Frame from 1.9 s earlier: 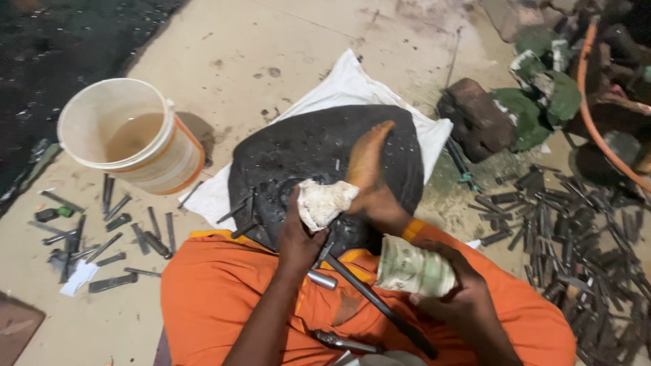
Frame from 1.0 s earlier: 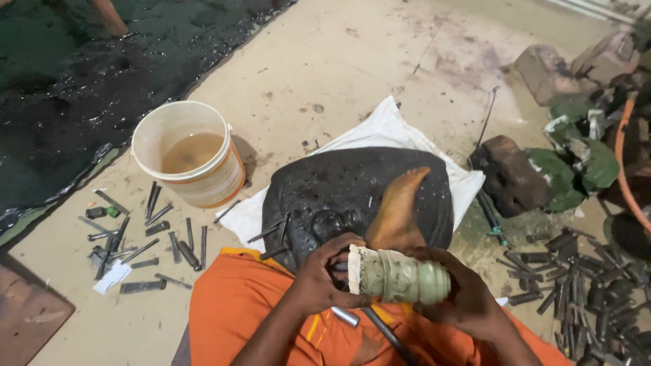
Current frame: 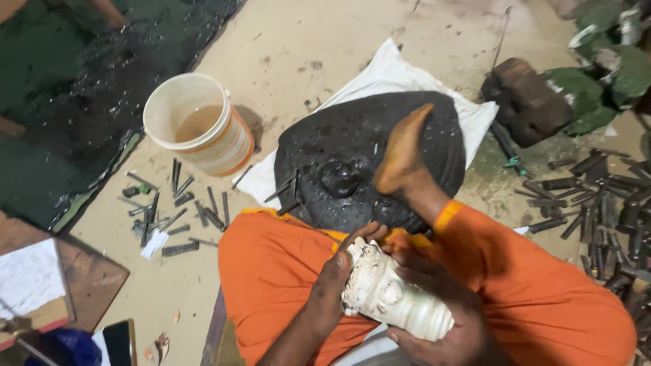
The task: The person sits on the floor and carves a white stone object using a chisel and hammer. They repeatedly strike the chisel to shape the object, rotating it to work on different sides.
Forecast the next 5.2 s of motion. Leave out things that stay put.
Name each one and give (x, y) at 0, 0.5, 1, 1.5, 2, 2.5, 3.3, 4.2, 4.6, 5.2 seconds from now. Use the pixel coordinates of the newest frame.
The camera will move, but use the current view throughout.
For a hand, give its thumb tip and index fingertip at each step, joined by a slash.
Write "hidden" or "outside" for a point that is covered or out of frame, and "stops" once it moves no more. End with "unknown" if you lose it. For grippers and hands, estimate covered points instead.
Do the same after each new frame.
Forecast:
white carved crowned head piece: (407, 302) (361, 295) (355, 290) (357, 320) (356, 328) (360, 328) (331, 307) (346, 326) (339, 299) (340, 207)
white carved neck base piece: (358, 274) (324, 290) (322, 287) (331, 279) (358, 284) (373, 282) (364, 284) (376, 316) (365, 284) (358, 199)
left hand: (340, 251)/(372, 225) (317, 270)/(334, 255) (315, 271)/(332, 257) (322, 255)/(359, 262) (357, 258)/(366, 276) (352, 256)/(363, 257) (340, 340)/(323, 274) (351, 353)/(341, 286) (330, 325)/(321, 257) (324, 222)/(334, 185)
right hand: (393, 332)/(401, 274) (351, 316)/(349, 270) (341, 313)/(336, 264) (358, 275)/(352, 224) (386, 293)/(377, 240) (374, 293)/(366, 288) (371, 315)/(371, 252) (364, 338)/(355, 290) (355, 312)/(348, 252) (352, 221)/(357, 186)

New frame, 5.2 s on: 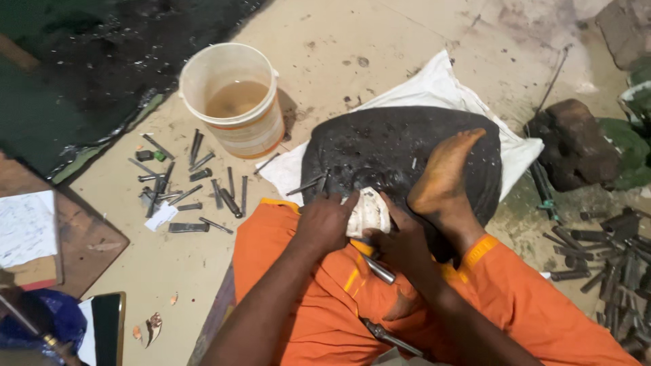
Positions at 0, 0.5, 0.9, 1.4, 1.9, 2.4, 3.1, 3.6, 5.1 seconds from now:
white carved crowned head piece: (359, 216) (368, 212) (372, 213) (332, 217) (344, 220) (346, 223) (352, 224) (354, 220) (335, 353)
white carved neck base piece: (379, 211) (385, 209) (389, 210) (357, 213) (365, 219) (367, 224) (373, 222) (374, 220) (331, 308)
dark long-handled hammer: (414, 295) (414, 295) (414, 295) (434, 282) (450, 240) (410, 229) (428, 221) (454, 206) (356, 316)
left hand: (338, 227)/(357, 191) (354, 241)/(369, 193) (357, 237)/(373, 198) (329, 247)/(330, 190) (324, 224)/(339, 196) (327, 221)/(340, 198) (333, 221)/(344, 199) (334, 219)/(344, 197) (347, 351)/(335, 292)
right hand: (370, 233)/(380, 197) (386, 211)/(385, 216) (391, 239)/(392, 226) (404, 288)/(395, 269) (427, 260)/(425, 225) (414, 265)/(396, 227) (426, 233)/(419, 228) (430, 223)/(430, 199) (328, 298)/(328, 277)

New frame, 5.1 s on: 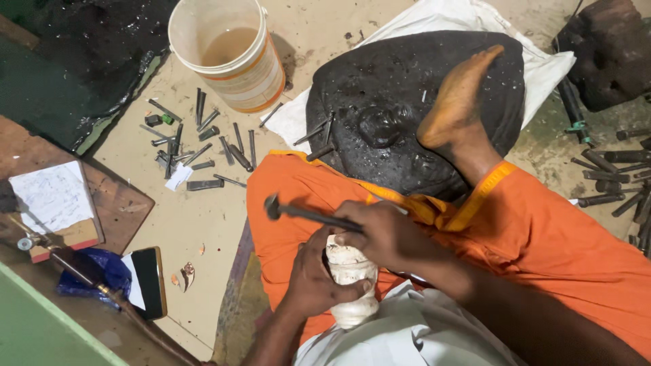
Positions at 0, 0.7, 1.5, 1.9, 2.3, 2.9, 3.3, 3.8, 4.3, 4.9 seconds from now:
white carved crowned head piece: (352, 287) (373, 305) (374, 316) (372, 317) (368, 311) (365, 312) (364, 311) (361, 304) (384, 258) (435, 285)
white carved neck base piece: (346, 247) (388, 254) (390, 264) (394, 266) (385, 264) (385, 260) (377, 259) (375, 256) (380, 207) (367, 280)
dark long-handled hammer: (341, 223) (485, 282) (467, 287) (544, 297) (469, 281) (515, 289) (457, 281) (455, 271) (442, 215) (442, 215)
left hand: (364, 284)/(350, 234) (371, 246)/(378, 245) (374, 242)/(390, 260) (366, 242)/(369, 259) (359, 238)/(372, 251) (352, 239)/(364, 253) (347, 244)/(367, 249) (340, 248)/(366, 250) (340, 211)/(363, 210) (336, 233)/(389, 202)
right hand: (341, 237)/(340, 219) (502, 312)/(498, 278) (501, 318)/(477, 283) (505, 310)/(488, 273) (497, 301)/(483, 268) (494, 300)/(483, 269) (498, 299)/(489, 270) (494, 296)/(488, 271) (424, 304)/(433, 243) (428, 309)/(425, 252)

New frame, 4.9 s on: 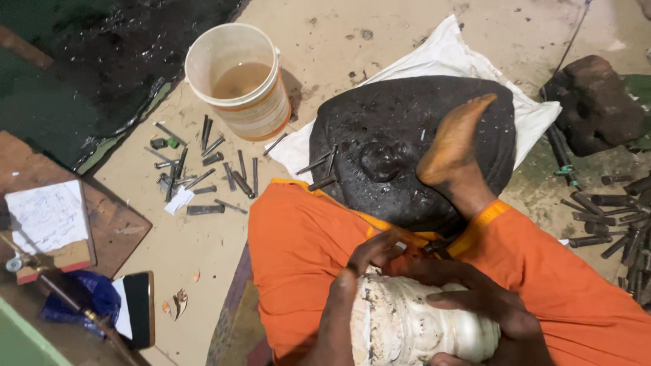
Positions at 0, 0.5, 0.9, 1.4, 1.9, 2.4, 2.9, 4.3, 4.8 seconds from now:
white carved crowned head piece: (435, 325) (441, 337) (437, 327) (402, 298) (396, 244) (419, 329) (407, 319) (437, 269) (430, 269)
white carved neck base piece: (368, 317) (386, 338) (385, 328) (354, 301) (369, 283) outside outside (452, 331) (444, 331)
left hand: (339, 269)/(391, 238) (369, 283)/(408, 284) (374, 281)/(407, 278) (355, 273)/(368, 238) (358, 265)/(347, 228) outside/(417, 304) (403, 324)/(406, 268) (431, 312)/(420, 211) (431, 295)/(431, 213)
right hand: (428, 350)/(425, 289) (444, 359)/(434, 339) (422, 358)/(420, 327) (409, 340)/(405, 275) (393, 244)/(392, 211) (414, 337)/(396, 272) (452, 300)/(434, 261) (472, 319)/(469, 259) (458, 334)/(457, 263)

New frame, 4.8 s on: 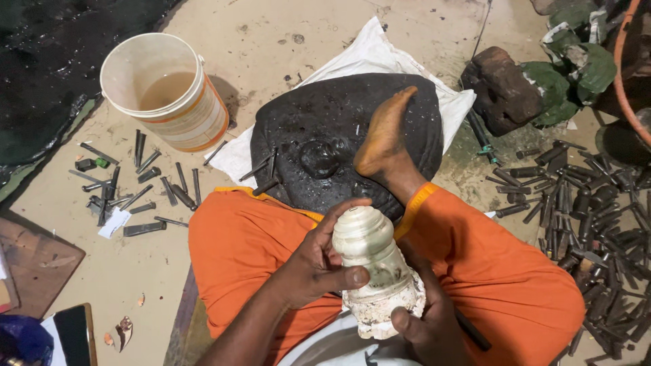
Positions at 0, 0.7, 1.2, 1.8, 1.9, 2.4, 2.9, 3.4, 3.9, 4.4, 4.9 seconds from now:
white carved crowned head piece: (371, 254) (332, 212) (299, 182) (306, 183) (306, 183) (300, 183) (299, 173) (282, 153) (288, 153) (289, 154) (329, 154)
white carved neck base piece: (388, 310) (351, 249) (321, 188) (318, 192) (319, 192) (321, 187) (319, 188) (300, 174) (306, 175) (309, 174) (345, 179)
dark long-handled hammer: (460, 320) (460, 320) (421, 290) (393, 269) (392, 264) (391, 242) (351, 208) (345, 171) (336, 178) (334, 195) (381, 197)
left hand: (368, 277)/(366, 201) (328, 234)/(313, 177) (306, 199)/(296, 158) (296, 222)/(313, 178) (299, 206)/(314, 172) (292, 199)/(314, 161) (327, 213)/(315, 154) (306, 194)/(297, 146) (310, 195)/(299, 145) (315, 189)/(296, 147) (346, 193)/(342, 149)
right hand: (400, 311)/(400, 246) (359, 237)/(365, 206) (325, 193)/(332, 175) (396, 278)/(397, 264) (395, 272)/(397, 267) (364, 222)/(357, 202) (333, 186)/(333, 173) (328, 166)/(328, 158) (316, 185)/(331, 167) (319, 182)/(331, 166) (352, 189)/(371, 168)

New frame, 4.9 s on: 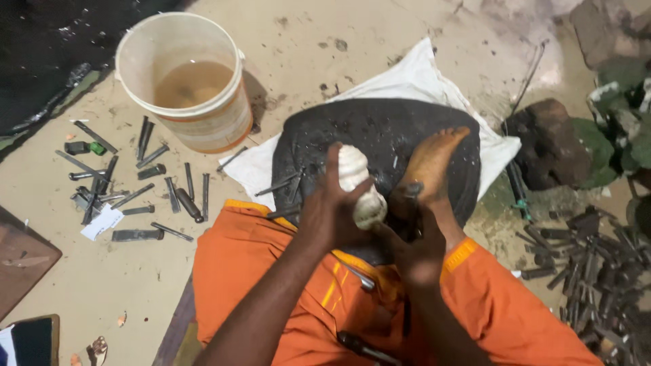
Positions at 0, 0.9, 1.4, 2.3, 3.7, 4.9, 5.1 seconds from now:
dark long-handled hammer: (412, 244) (395, 228) (391, 230) (399, 246) (473, 257) (423, 245) (422, 245)
left hand: (368, 226)/(374, 179) (363, 162)/(355, 139) (362, 168)/(358, 143) (370, 228)/(371, 177) (377, 231)/(378, 184) (370, 228)/(364, 182) (364, 230)/(362, 182)
right hand: (377, 224)/(400, 204) (373, 209)/(388, 191) (370, 217)/(383, 197) (375, 211)/(388, 190) (452, 244)/(435, 216) (423, 250)/(419, 218) (411, 246)/(407, 226)

